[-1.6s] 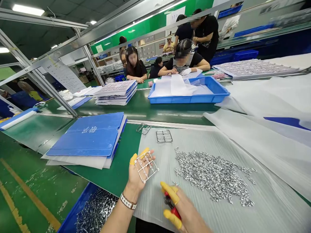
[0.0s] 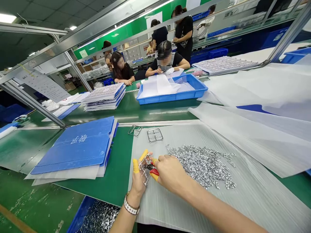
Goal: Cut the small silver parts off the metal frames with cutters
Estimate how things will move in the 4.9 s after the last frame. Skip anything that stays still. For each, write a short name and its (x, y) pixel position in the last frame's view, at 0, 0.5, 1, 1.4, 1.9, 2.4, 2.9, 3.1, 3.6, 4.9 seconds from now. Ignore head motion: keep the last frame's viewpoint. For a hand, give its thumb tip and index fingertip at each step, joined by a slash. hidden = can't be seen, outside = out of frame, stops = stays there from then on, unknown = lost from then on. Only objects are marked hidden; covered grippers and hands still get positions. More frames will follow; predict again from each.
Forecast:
red-handled cutters: (153, 170) (158, 164) (158, 164) (162, 171) (161, 169) (159, 168) (159, 168) (155, 173) (154, 173) (165, 155)
silver metal grid frame: (145, 168) (148, 169) (148, 170) (144, 167) (146, 167) (145, 166) (144, 166) (143, 164) (145, 165) (155, 173)
left hand: (134, 157)/(148, 151) (135, 156)/(151, 152) (135, 157)/(150, 153) (130, 154)/(145, 149) (130, 154)/(147, 149) (132, 158)/(146, 150) (129, 157)/(144, 149) (128, 156)/(143, 148) (131, 157)/(144, 149) (164, 182)/(154, 155)
right hand: (153, 171)/(155, 163) (157, 164)/(162, 161) (159, 165)/(163, 163) (163, 172)/(167, 169) (161, 170)/(165, 167) (159, 168)/(163, 165) (160, 168)/(164, 166) (157, 174)/(161, 169) (155, 176)/(159, 171) (156, 157)/(160, 160)

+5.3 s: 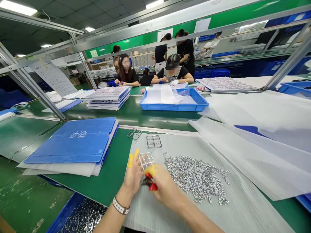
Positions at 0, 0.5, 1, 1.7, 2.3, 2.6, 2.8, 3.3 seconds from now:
red-handled cutters: (150, 183) (150, 174) (149, 175) (155, 171) (155, 168) (155, 168) (154, 169) (157, 173)
silver metal grid frame: (146, 161) (142, 171) (143, 172) (143, 173) (143, 174) (144, 174) (144, 174) (142, 171)
left hand: (132, 155)/(140, 150) (127, 155)/(144, 153) (132, 158)/(146, 156) (132, 158)/(147, 156) (134, 159)/(149, 156) (134, 159)/(149, 156) (134, 159)/(149, 157) (131, 155)/(145, 154)
right hand: (151, 180)/(147, 178) (151, 174)/(152, 171) (149, 176)/(152, 171) (155, 172)/(158, 170) (155, 170)/(159, 168) (155, 170)/(159, 168) (156, 170)/(159, 168) (157, 175)/(162, 172)

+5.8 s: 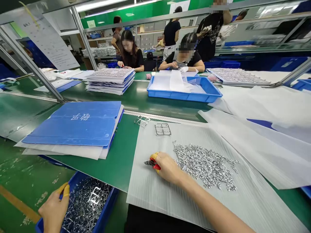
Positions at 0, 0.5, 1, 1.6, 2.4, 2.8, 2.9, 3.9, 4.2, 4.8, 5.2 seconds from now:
red-handled cutters: (154, 164) (158, 163) (159, 170) (160, 171) (175, 153) (180, 153) (180, 153) (176, 156) (177, 159) (177, 163) (176, 164)
small silver part: hidden hidden hidden (145, 155) (161, 152) (167, 151) (167, 151) (167, 156) (168, 157) stops
left hand: (69, 186)/(67, 187) (146, 161)/(148, 158) (143, 159)/(149, 159) (145, 152)/(142, 150) (160, 152)/(157, 149) (167, 150)/(164, 150) (168, 151)/(165, 149) (167, 155)/(166, 155) (167, 154)/(166, 155) (165, 156)/(165, 155) (165, 157)/(166, 156)
right hand: (158, 165)/(152, 163) (164, 164)/(155, 161) (165, 169)/(161, 171) (167, 173)/(159, 169) (167, 152)/(167, 144) (172, 151)/(171, 144) (172, 151)/(171, 144) (168, 155)/(168, 150) (173, 160)/(174, 158) (181, 165)/(177, 161) (180, 165)/(176, 162)

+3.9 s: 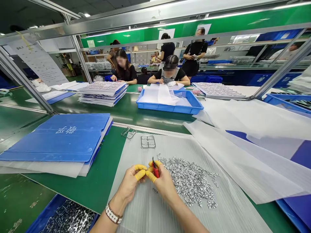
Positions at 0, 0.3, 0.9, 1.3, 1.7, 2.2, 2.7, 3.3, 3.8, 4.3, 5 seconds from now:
red-handled cutters: (155, 170) (156, 173) (157, 178) (156, 179) (162, 177) (161, 177) (160, 179) (160, 178) (137, 173) (136, 172) (147, 161)
small silver part: (147, 170) (147, 172) (146, 172) (146, 173) (151, 173) (152, 172) (152, 174) hidden hidden hidden hidden
small silver part: hidden hidden hidden hidden hidden hidden hidden (138, 171) hidden hidden (136, 164)
left hand: (146, 170)/(146, 169) (145, 169)/(146, 169) (144, 170)/(145, 170) (143, 172)/(145, 171) (150, 171)/(150, 170) (153, 172)/(153, 171) (153, 175)/(154, 173) (134, 168)/(137, 166) (129, 173)/(135, 172) (129, 169)/(132, 173) (132, 163)/(133, 162)
right hand: (147, 170)/(149, 164) (153, 175)/(154, 173) (161, 180)/(157, 176) (160, 181)/(157, 177) (166, 179)/(164, 177) (165, 180)/(161, 175) (166, 181)/(163, 180) (163, 180)/(160, 177) (142, 176)/(139, 173) (140, 172)/(137, 170) (140, 166)/(141, 161)

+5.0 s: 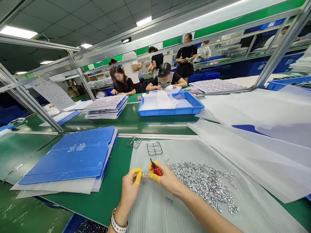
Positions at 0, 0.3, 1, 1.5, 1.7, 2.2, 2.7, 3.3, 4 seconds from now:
red-handled cutters: (155, 169) (153, 173) (152, 173) (151, 173) (157, 172) (168, 179) (174, 179) (173, 178) (172, 178)
left hand: (141, 173)/(142, 172) (145, 176)/(146, 174) (149, 176)/(149, 178) (149, 175)/(149, 176) (141, 177)/(144, 177) (139, 175)/(144, 175) (140, 179)/(144, 181) (160, 179)/(157, 176) (161, 178)/(158, 176)
right hand: (149, 175)/(150, 170) (146, 179)/(149, 176) (152, 181)/(151, 178) (152, 180)/(151, 178) (156, 179)/(154, 177) (165, 183)/(163, 183) (165, 180)/(165, 177) (163, 177)/(163, 171) (163, 177)/(162, 170)

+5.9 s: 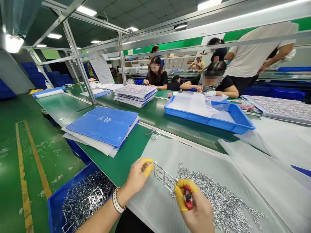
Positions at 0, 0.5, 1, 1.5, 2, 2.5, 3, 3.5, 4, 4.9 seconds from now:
red-handled cutters: (188, 197) (160, 197) (165, 204) (163, 169) (163, 168) (163, 167) (168, 164) (167, 163) (168, 170) (166, 168)
silver metal grid frame: (165, 178) (149, 161) (153, 160) (158, 163) (159, 163) (159, 162) (160, 163) (160, 162) (156, 158) (159, 159)
left hand: (153, 167)/(154, 165) (141, 146)/(152, 148) (145, 145)/(159, 151) (153, 150)/(165, 153) (153, 151)/(164, 153) (152, 149)/(162, 151) (153, 149)/(164, 152) (154, 150)/(164, 152) (148, 145)/(160, 147) (152, 147)/(162, 148)
right hand: (177, 189)/(176, 190) (156, 196)/(153, 187) (161, 197)/(161, 179) (162, 169)/(165, 166) (161, 169)/(165, 166) (163, 169)/(167, 166) (166, 165)/(171, 164) (166, 165)/(171, 164) (168, 171)/(173, 169) (166, 169)/(171, 168)

